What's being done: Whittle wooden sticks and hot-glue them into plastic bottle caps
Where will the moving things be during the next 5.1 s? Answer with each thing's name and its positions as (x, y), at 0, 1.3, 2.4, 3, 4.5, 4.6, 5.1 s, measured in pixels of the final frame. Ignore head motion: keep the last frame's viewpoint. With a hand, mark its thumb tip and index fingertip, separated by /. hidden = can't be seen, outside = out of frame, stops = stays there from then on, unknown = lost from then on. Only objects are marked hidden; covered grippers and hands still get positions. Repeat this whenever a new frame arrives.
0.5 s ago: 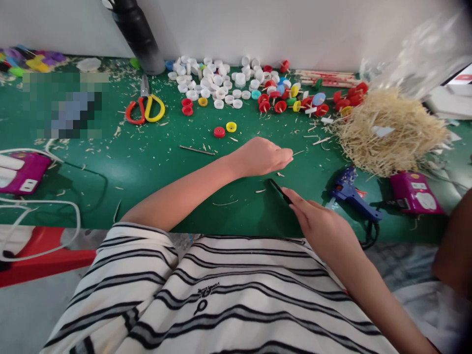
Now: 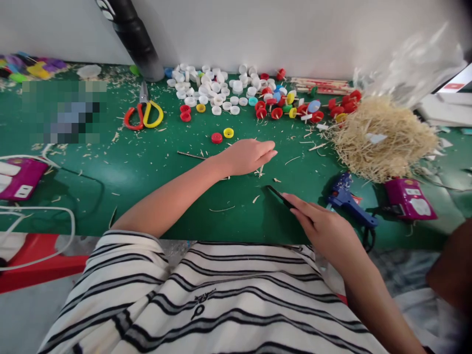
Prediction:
black and red utility knife: (283, 200) (260, 164) (261, 165) (256, 152) (257, 160) (255, 155) (258, 161)
short wooden stick: hidden (248, 152) (249, 146) (239, 145) stops
left hand: (274, 152)/(260, 156) (252, 137)/(244, 144) (256, 129)/(237, 138) (247, 121)/(233, 134) (251, 121)/(238, 139) (250, 120)/(238, 137) (249, 125)/(238, 139)
right hand: (297, 210)/(284, 194) (270, 166)/(255, 156) (269, 170)/(257, 156) (260, 161)/(255, 143) (264, 169)/(254, 150) (264, 165)/(254, 145) (260, 163)/(250, 147)

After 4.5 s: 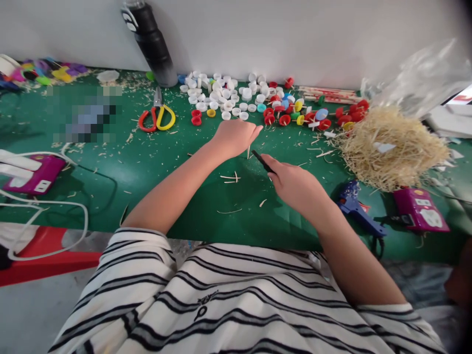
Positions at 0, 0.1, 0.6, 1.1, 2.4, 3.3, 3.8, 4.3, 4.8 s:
right hand: (271, 174)/(262, 155) (271, 170)/(262, 150) (267, 167)/(258, 151) (266, 170)/(255, 154) (265, 177)/(255, 161) (265, 171)/(255, 156) (266, 169)/(255, 152) (263, 170)/(253, 153) (266, 176)/(254, 160)

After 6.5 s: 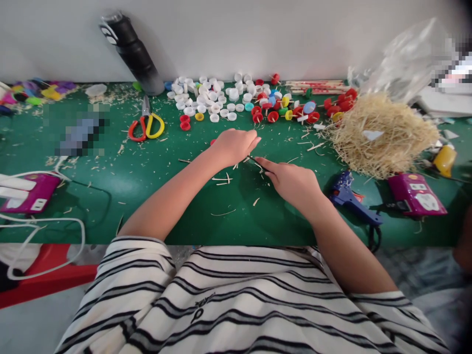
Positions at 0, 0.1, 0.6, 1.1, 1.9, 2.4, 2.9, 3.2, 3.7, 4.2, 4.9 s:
black and red utility knife: (260, 165) (260, 167) (257, 165) (261, 168) (273, 165) (270, 164) (267, 166) (265, 167) (257, 166) stops
short wooden stick: (249, 154) (248, 154) (248, 152) (249, 154) (245, 150) (246, 146) (243, 146) (241, 145) (239, 144) (241, 146) (245, 149)
left hand: (257, 139)/(248, 146) (255, 137)/(247, 144) (254, 139)/(249, 147) (253, 140)/(247, 148) (252, 143)/(239, 146) (250, 144)/(244, 142) (244, 145)/(243, 145) (241, 144)/(242, 146) (235, 146)/(237, 145) (246, 142)/(245, 142) (247, 140)/(246, 144)
right hand: (269, 172)/(258, 158) (268, 172)/(256, 159) (267, 170)/(254, 158) (270, 174)/(258, 160) (275, 170)/(264, 156) (273, 170)/(263, 154) (272, 169)/(262, 158) (269, 170)/(259, 158) (263, 169)/(253, 158) (259, 168)/(249, 157) (263, 171)/(253, 160)

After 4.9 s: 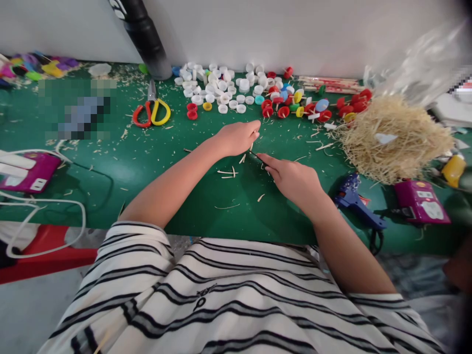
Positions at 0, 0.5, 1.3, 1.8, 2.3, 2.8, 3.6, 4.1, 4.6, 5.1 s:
black and red utility knife: (261, 160) (260, 160) (261, 161) (261, 161) (266, 163) (269, 165) (262, 161) (264, 164) (264, 162) (271, 166)

